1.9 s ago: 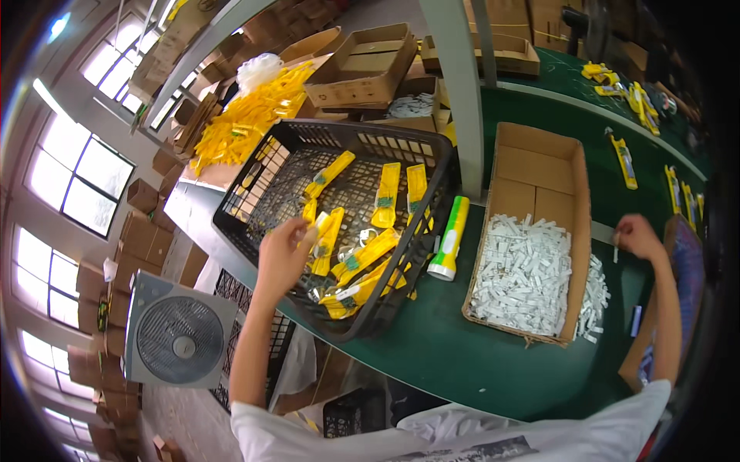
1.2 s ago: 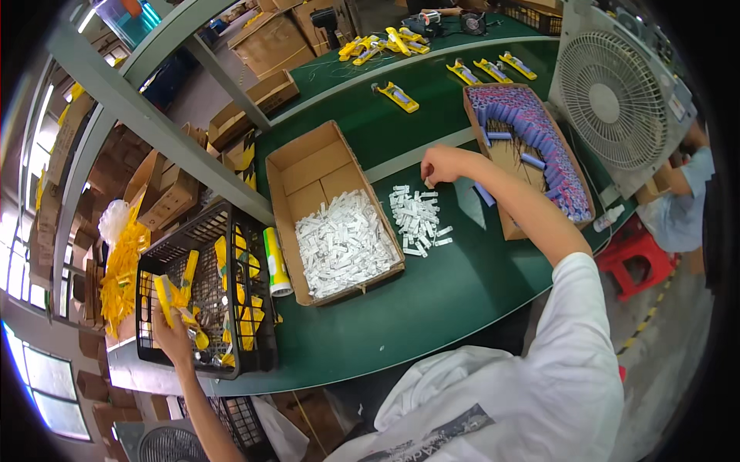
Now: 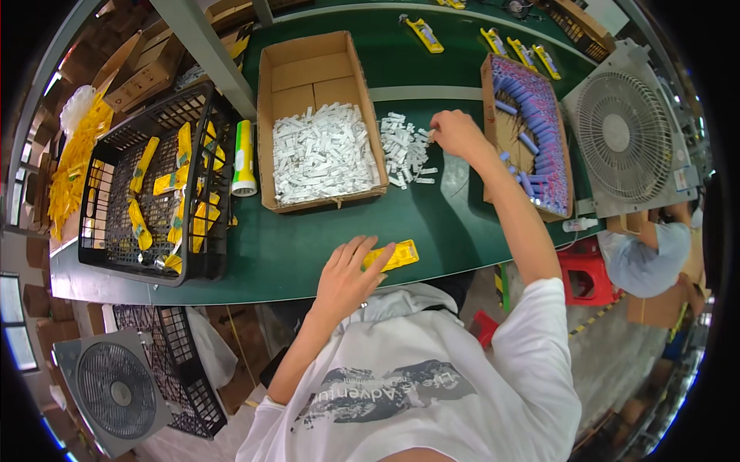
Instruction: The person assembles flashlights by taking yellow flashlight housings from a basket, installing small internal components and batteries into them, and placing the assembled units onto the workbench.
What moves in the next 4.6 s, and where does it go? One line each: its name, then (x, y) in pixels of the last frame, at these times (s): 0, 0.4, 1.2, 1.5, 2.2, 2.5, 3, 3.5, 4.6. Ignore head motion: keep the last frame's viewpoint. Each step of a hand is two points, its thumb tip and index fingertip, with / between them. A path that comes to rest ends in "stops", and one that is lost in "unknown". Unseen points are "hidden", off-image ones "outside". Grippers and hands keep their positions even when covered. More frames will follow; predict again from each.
yellow flashlight housing with reflector: (386, 259) (375, 269) (375, 269) (375, 269) (375, 269) (375, 269) (374, 266) (365, 263) (351, 243)
small white plastic strip: (431, 135) hidden hidden hidden hidden hidden hidden hidden (434, 278)
left hand: (382, 272)/(386, 251) (307, 355)/(313, 360) (323, 392)/(337, 398) (321, 394)/(336, 399) (351, 326)/(346, 340) (351, 322)/(346, 330) (356, 302)/(336, 303) (334, 288)/(327, 286) (317, 286)/(321, 279)
right hand: (435, 134)/(436, 129) (468, 322)/(469, 331) (508, 345)/(503, 363) (499, 344)/(493, 366) (421, 309)/(441, 324) (408, 301)/(423, 311) (412, 278)/(413, 257) (391, 263)/(381, 238) (443, 285)/(438, 278)

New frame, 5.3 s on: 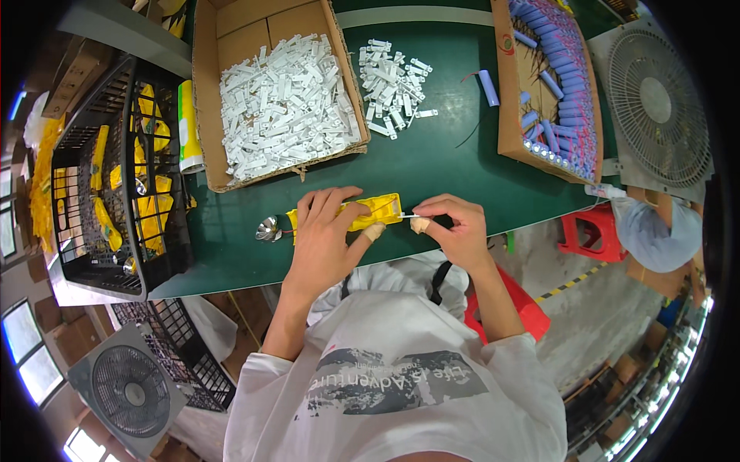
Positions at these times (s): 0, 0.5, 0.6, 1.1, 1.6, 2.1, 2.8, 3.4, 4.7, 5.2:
yellow flashlight housing with reflector: (346, 216) (344, 220) (344, 222) (349, 217) (346, 217) (348, 218) (340, 216) (348, 212) outside outside
yellow flashlight housing with reflector: (125, 174) (125, 174) (125, 174) (125, 174) (125, 174) (125, 174) (125, 174) (125, 174) (125, 174) (81, 178)
purple battery with wires: (488, 88) (488, 88) (488, 88) (488, 88) (488, 88) (447, 132) (377, 207) (377, 207) hidden outside
left hand: (371, 227)/(364, 214) (369, 222)/(363, 225) (371, 223)/(363, 225) (378, 221)/(371, 218) (370, 217)/(366, 215) (371, 216)/(369, 212) (353, 214)/(351, 207) (350, 223)/(349, 214) (114, 166)/(107, 178) (93, 182)/(69, 182)
right hand: (418, 221)/(420, 210) (411, 210)/(406, 202) (411, 215)/(406, 207) (412, 212)/(409, 197) (445, 117)/(446, 100) (483, 87)/(484, 81) (391, 217)/(373, 198) (393, 219)/(370, 196) outside (428, 74)/(424, 54)

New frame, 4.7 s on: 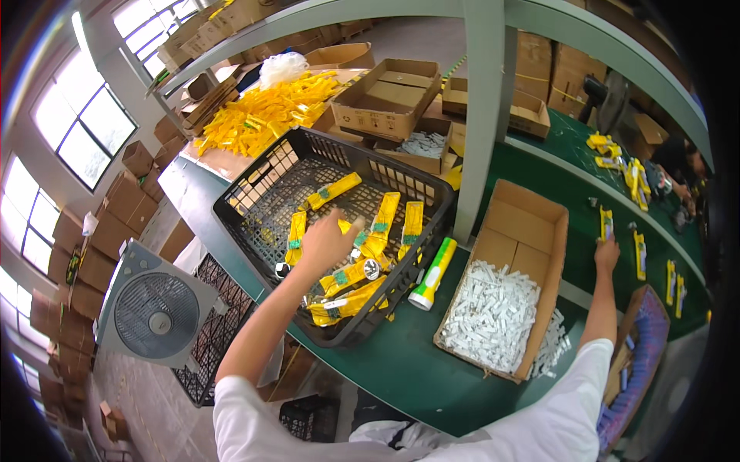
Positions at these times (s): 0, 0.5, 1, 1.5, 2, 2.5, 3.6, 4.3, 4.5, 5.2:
yellow flashlight housing with reflector: (606, 225) (618, 259) stops
yellow flashlight housing with reflector: (356, 237) (318, 189) (447, 399) (448, 400) (446, 399) (448, 399) (447, 403) (448, 408) stops
small white plastic strip: hidden hidden (561, 352) (516, 409) (506, 415) (496, 410) (482, 415) (482, 417) (481, 416) (486, 412)
left hand: (357, 225)/(337, 218) (320, 202)/(302, 174) (444, 415)/(466, 401) (468, 419)/(473, 406) (470, 413)/(474, 404) (467, 414)/(474, 406) (469, 418)/(467, 410) (469, 412)/(470, 408) (468, 412)/(469, 409) (450, 413)/(453, 407)
right hand: (599, 242)/(614, 231) (565, 346)/(572, 330) (562, 360)/(564, 358) (515, 414)/(521, 411) (505, 424)/(516, 416) (490, 424)/(494, 415) (481, 421)/(485, 411) (485, 421)/(489, 413) (484, 422)/(488, 410) (489, 412)/(492, 406)

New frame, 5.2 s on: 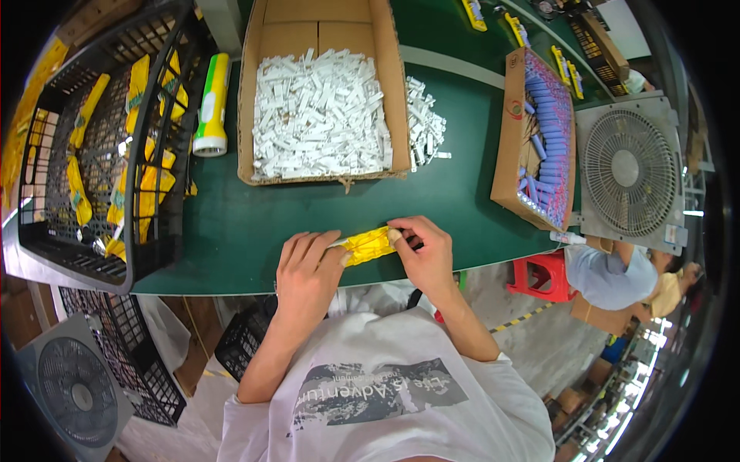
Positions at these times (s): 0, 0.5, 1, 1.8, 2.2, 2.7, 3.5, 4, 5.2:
yellow flashlight housing with reflector: (346, 253) (350, 248) (369, 241) (375, 230) (370, 236) (369, 236) (375, 242) outside (562, 6)
purple battery with wires: hidden (525, 160) (533, 147) (417, 233) (396, 232) (391, 233) (398, 237) outside (565, 10)
left hand: (346, 260)/(343, 252) (332, 258)/(333, 248) (347, 243)/(349, 236) (369, 235)/(372, 227) (366, 242)/(371, 232) (365, 243)/(368, 234) (360, 291)/(371, 286) (304, 254)/(299, 244) (296, 250)/(291, 244)
right hand: (395, 234)/(393, 224) (531, 175)/(531, 162) (527, 169)/(527, 151) (414, 233)/(420, 220) (402, 239)/(402, 225) (404, 241)/(396, 228) (413, 241)/(399, 232) outside (513, 91)/(528, 67)

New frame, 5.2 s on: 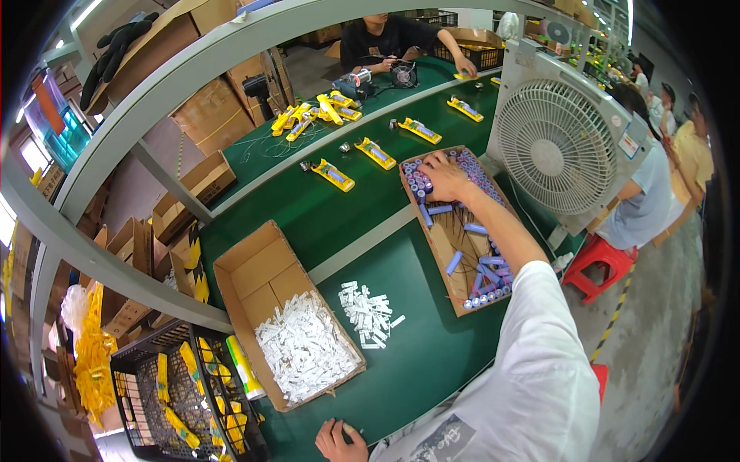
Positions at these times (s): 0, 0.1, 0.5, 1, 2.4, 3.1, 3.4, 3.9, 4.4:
bunch of purple batteries: (429, 182) (429, 182) (429, 184) (426, 169) (416, 299) stops
bunch of purple batteries: hidden hidden hidden hidden (430, 185) (403, 273) (382, 267) stops
bunch of purple batteries: hidden hidden hidden hidden hidden hidden (430, 187) (433, 190) (401, 240)
right hand: (428, 199)/(421, 167) (426, 202)/(418, 171) (423, 197)/(419, 174) (430, 168)/(434, 157) (431, 196)/(433, 166) (411, 284)/(407, 251) (431, 211)/(421, 175) (427, 202)/(417, 180) (412, 262)/(391, 235)

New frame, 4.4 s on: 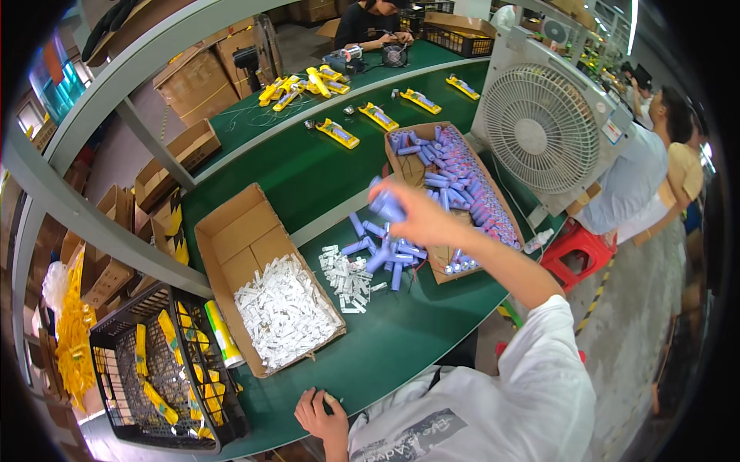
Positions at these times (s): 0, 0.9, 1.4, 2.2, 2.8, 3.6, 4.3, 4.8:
bunch of purple batteries: (386, 204) (388, 243) (388, 243) (388, 243) (388, 243) hidden hidden hidden
bunch of purple batteries: (439, 193) (427, 193) (385, 241) (403, 242) (403, 242) hidden hidden hidden
bunch of purple batteries: (405, 143) (405, 143) (405, 143) (401, 147) (416, 169) (385, 244) stops
purple battery with wires: hidden hidden hidden hidden hidden (418, 163) (418, 191) (368, 211)
right hand: (396, 225)/(377, 197) (434, 209)/(423, 185) (401, 247)/(389, 232) (395, 157)/(398, 133) (407, 166)/(410, 162) (409, 197)/(403, 164) (420, 176)/(418, 170) (369, 213)/(365, 196)

